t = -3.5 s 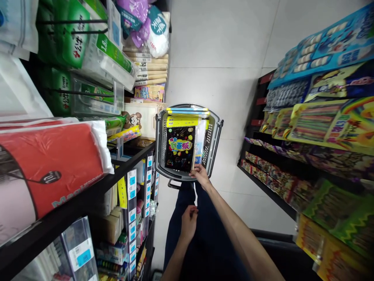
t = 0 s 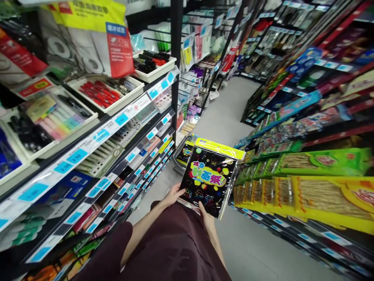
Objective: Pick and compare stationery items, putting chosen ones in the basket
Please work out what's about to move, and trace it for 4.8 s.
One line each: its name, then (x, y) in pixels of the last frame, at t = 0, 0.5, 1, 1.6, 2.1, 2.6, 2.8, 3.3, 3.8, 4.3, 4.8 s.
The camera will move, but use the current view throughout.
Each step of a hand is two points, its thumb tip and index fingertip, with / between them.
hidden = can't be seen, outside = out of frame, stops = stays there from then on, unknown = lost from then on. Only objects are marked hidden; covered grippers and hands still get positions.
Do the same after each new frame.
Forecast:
black scratch art paper pack with yellow header: (209, 177) (214, 171) (218, 170) (212, 167) (213, 167) (206, 162) (202, 160) (214, 161) (211, 165) stops
left hand: (186, 190)/(188, 186) (187, 180)/(189, 177) (190, 178)/(192, 176) (187, 176)/(190, 172) (187, 175)/(190, 171) (195, 178)/(195, 159) (205, 183)/(202, 160) (190, 161)/(191, 149) (188, 161)/(188, 148) (190, 161)/(187, 149) (187, 163)/(185, 151)

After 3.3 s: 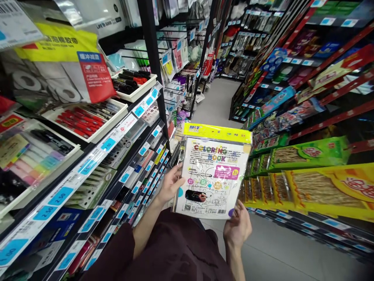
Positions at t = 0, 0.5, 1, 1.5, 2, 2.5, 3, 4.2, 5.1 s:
black scratch art paper pack with yellow header: (212, 172) (209, 176) (209, 176) (207, 177) stops
right hand: (240, 210)/(239, 201) (226, 207)/(230, 201) (225, 206)/(230, 200) (223, 207)/(229, 202) stops

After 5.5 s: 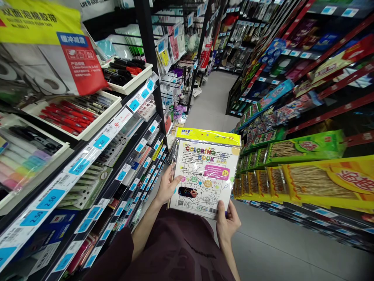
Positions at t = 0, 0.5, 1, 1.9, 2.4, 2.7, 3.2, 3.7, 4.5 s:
left hand: (183, 176)/(179, 162) (182, 175)/(178, 162) (182, 175)/(178, 162) (184, 174)/(180, 162) (184, 175)/(179, 161) (184, 174)/(179, 161) (184, 173)/(179, 160) (185, 175)/(183, 164) (182, 173)/(181, 172)
right hand: (221, 202)/(226, 196) (221, 202)/(226, 196) (221, 202)/(225, 196) (222, 201)/(225, 196) (222, 202)/(225, 196) (222, 201)/(225, 196) (222, 201)/(225, 195) (224, 201)/(226, 196) (228, 202)/(233, 197)

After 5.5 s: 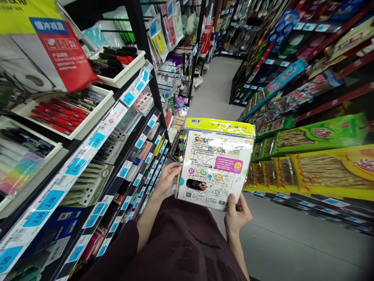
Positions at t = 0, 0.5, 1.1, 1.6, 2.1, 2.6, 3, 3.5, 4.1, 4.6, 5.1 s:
black scratch art paper pack with yellow header: (214, 164) (212, 164) (211, 164) (211, 163) (210, 162) (210, 162) (212, 163) (211, 164) (208, 163) (206, 164) (197, 171)
right hand: (231, 196)/(239, 189) (230, 196)/(238, 190) (229, 195)/(235, 189) (229, 194)/(234, 188) (228, 193)/(234, 187) (228, 193)/(232, 187) (229, 194)/(233, 188) (230, 195)/(233, 189) (227, 194)/(230, 188) (227, 193)/(229, 187) (220, 188)/(221, 183)

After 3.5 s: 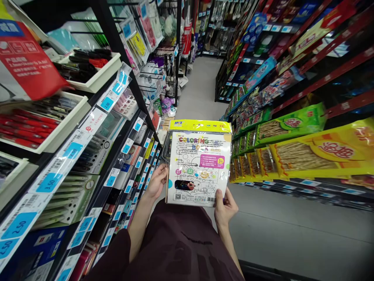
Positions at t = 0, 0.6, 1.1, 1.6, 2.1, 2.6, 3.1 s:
black scratch art paper pack with yellow header: (199, 162) (195, 162) (194, 163) (187, 171) (179, 168) (214, 156) (209, 156)
left hand: (169, 168)/(169, 169) (171, 171)/(168, 163) (172, 172)/(169, 169) (172, 171)/(168, 168) (175, 167)/(171, 168) (179, 171)/(169, 155) (179, 171)/(177, 162)
right hand: (219, 191)/(222, 184) (216, 190)/(219, 184) (216, 189)/(218, 183) (210, 185)/(211, 180) (192, 197)/(194, 179) (211, 196)/(220, 184) (208, 197)/(219, 184)

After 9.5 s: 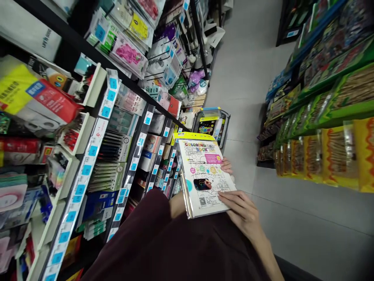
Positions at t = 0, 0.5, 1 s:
black scratch art paper pack with yellow header: (205, 173) (202, 179) (231, 169)
right hand: (226, 205)/(218, 197) (230, 208)/(222, 202) (257, 206)/(264, 210)

